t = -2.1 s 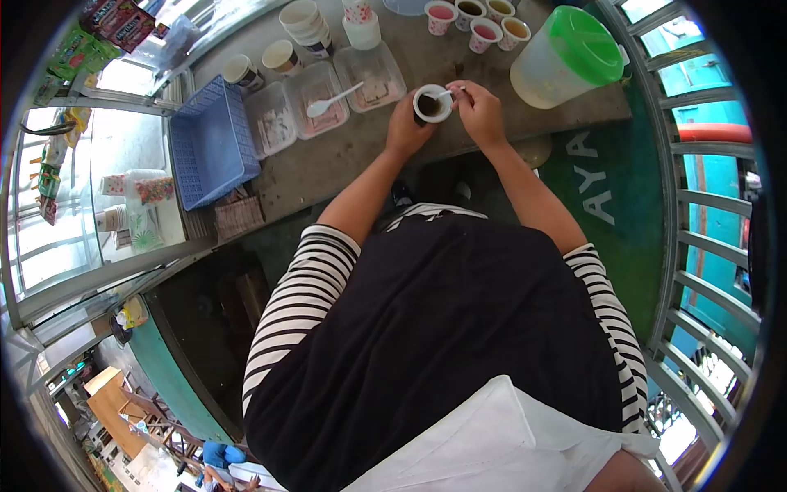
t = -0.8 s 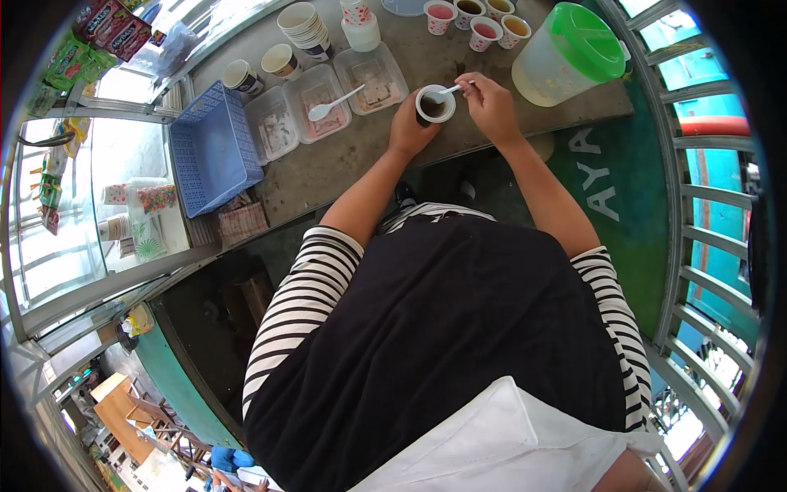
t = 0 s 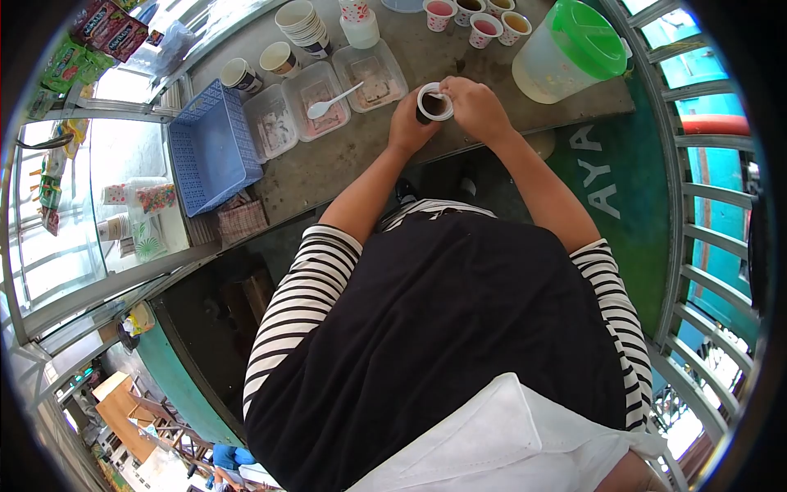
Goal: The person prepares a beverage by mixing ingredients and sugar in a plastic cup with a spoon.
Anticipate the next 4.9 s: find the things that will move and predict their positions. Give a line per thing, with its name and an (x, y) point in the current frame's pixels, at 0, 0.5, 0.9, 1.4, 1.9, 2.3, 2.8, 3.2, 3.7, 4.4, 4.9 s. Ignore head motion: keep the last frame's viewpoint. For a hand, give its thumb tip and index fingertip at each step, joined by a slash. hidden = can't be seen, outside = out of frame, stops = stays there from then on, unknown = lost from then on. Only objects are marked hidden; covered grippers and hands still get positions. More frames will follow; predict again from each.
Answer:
white plastic spoon: (438, 95) (449, 101) (454, 91) (435, 99) (454, 95) (445, 97) (426, 98) (452, 91) (436, 104) (437, 98) (448, 90)
right hand: (446, 95)/(441, 93) (461, 94)/(458, 93) (484, 88)/(477, 86) (448, 102)/(439, 96) (464, 86)/(462, 86) (468, 91)/(462, 90) (430, 97)/(424, 96) (461, 83)/(457, 81) (443, 104)/(434, 100) (441, 93)/(440, 89) (434, 97)/(431, 92)

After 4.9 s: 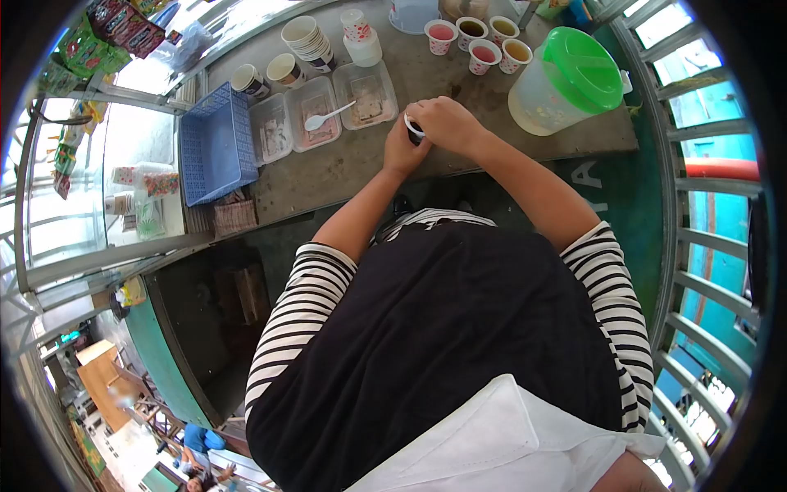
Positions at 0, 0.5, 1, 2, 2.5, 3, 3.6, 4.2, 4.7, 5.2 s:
plastic cup of dark drink: (414, 128) (438, 120) (439, 122) (435, 120) (445, 122) (444, 119) (442, 120) (437, 127) (440, 120) (440, 119)
white plastic spoon: (431, 116) (444, 110) (446, 112) (447, 111) (447, 110) (464, 109) (450, 110) stops
left hand: (432, 137)/(417, 109) (451, 128)/(431, 107) (455, 129)/(430, 108) (453, 131)/(434, 111) (457, 130)/(435, 108) stops
right hand: (417, 122)/(415, 117) (447, 94)/(444, 98) (443, 103)/(441, 103) (452, 134)/(437, 136) (436, 95)/(430, 92) (477, 99)/(468, 91) (457, 93)/(449, 93) (432, 111)/(419, 108) (448, 89)/(442, 91) (463, 91)/(454, 88)

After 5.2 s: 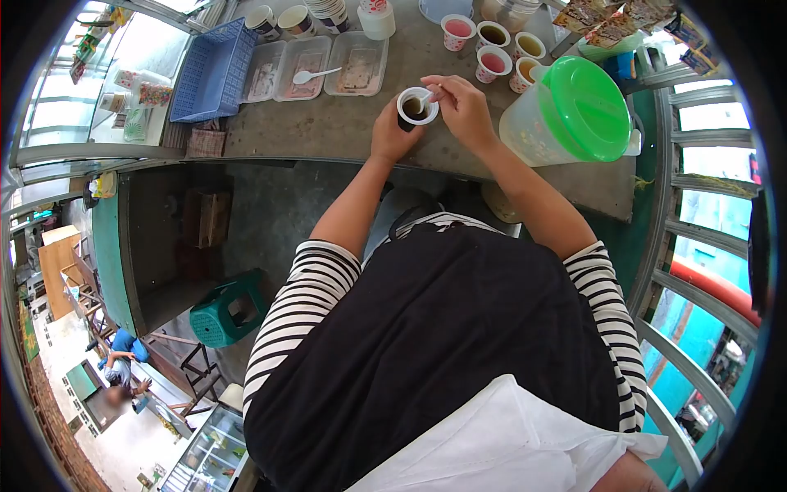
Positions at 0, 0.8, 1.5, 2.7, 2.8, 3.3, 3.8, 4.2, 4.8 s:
right hand: (441, 87)/(432, 81) (401, 105)/(390, 98) (441, 94)/(439, 96) (428, 93)/(423, 90) (430, 93)/(425, 92) (422, 94)/(418, 97) (409, 122)/(401, 118) (395, 101)/(397, 100) (428, 83)/(422, 84)

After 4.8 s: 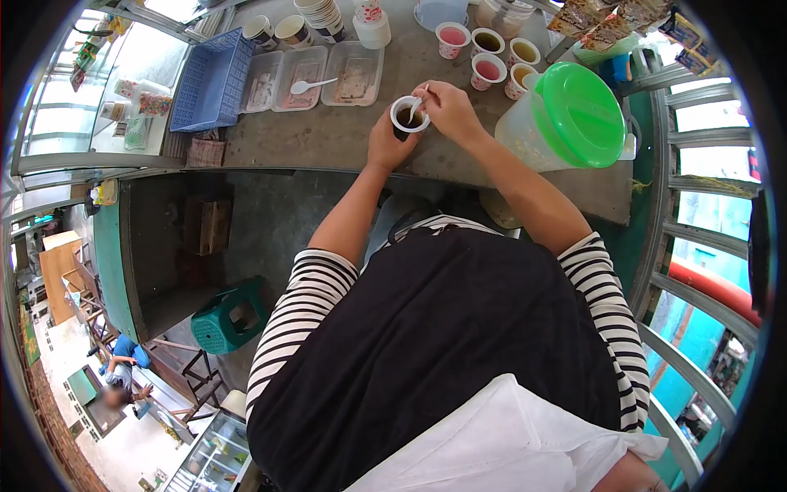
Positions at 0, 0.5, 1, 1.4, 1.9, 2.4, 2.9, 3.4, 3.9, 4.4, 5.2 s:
right hand: (423, 93)/(418, 94) (425, 105)/(417, 102) (409, 102)/(404, 101) (417, 91)/(416, 90) (424, 106)/(428, 107) (420, 99)/(423, 100) (407, 111)/(403, 110) (384, 126)/(385, 123) (393, 87)/(403, 90) (432, 100)/(436, 110) (412, 103)/(416, 106)

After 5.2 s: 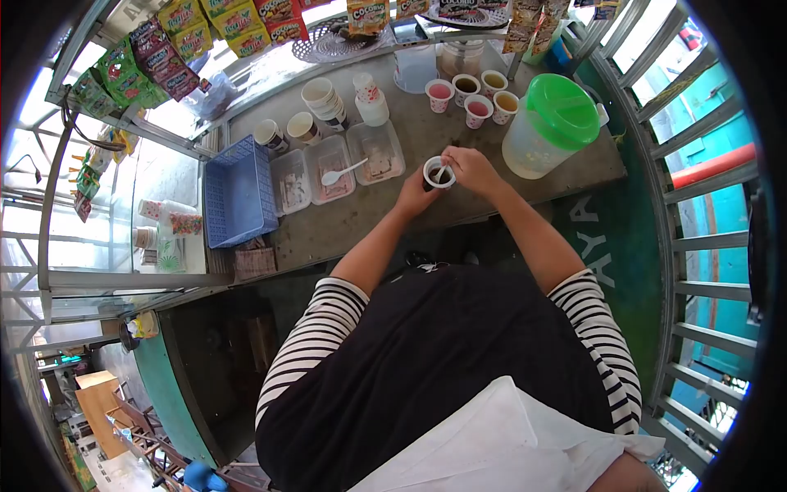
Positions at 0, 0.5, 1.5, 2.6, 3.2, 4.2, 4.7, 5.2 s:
white plastic spoon: (443, 169) (443, 169) (442, 169) (439, 168) (447, 166) (455, 166) (457, 171) (452, 186)
clear pitcher with green lid: (551, 124) (551, 124) (551, 124) (551, 124) (551, 124) (551, 125) (523, 132) (487, 155)
right hand: (444, 157)/(446, 158) (417, 169)/(420, 166) (446, 159)/(447, 158) (440, 160)/(440, 158) (448, 158)/(449, 156) (595, 107)/(584, 99) (564, 106)/(550, 97) (512, 132)/(517, 102)

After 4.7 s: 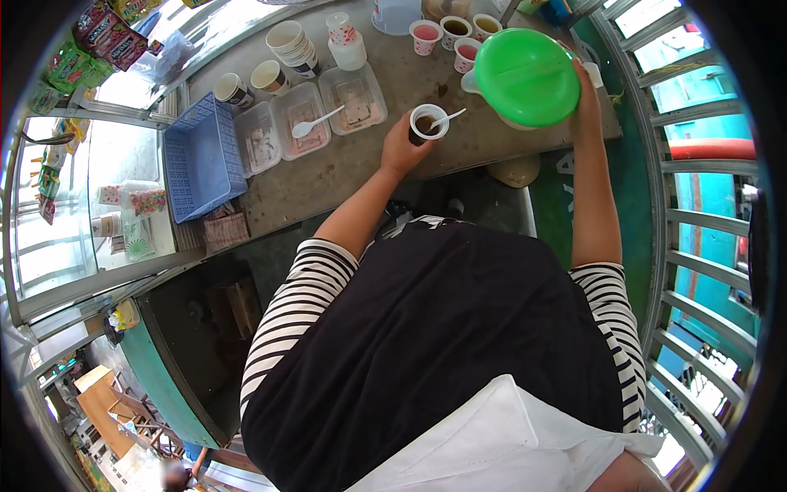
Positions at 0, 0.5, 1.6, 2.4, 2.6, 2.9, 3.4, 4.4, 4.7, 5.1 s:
white plastic spoon: (448, 118) (442, 135) (441, 140) (446, 132) (448, 131) (448, 130) (441, 122) (430, 127) stops
clear pitcher with green lid: (526, 81) (488, 103) (498, 105) (535, 90) (535, 83) stops
right hand: (576, 60)/(559, 48) (522, 80)/(526, 49) (518, 85)/(524, 52) (596, 93)/(584, 78) (573, 121)/(566, 108) (564, 124)/(557, 115) (445, 131)/(450, 114) (431, 125)/(428, 119) (431, 126)/(425, 119) (440, 130)/(433, 125)

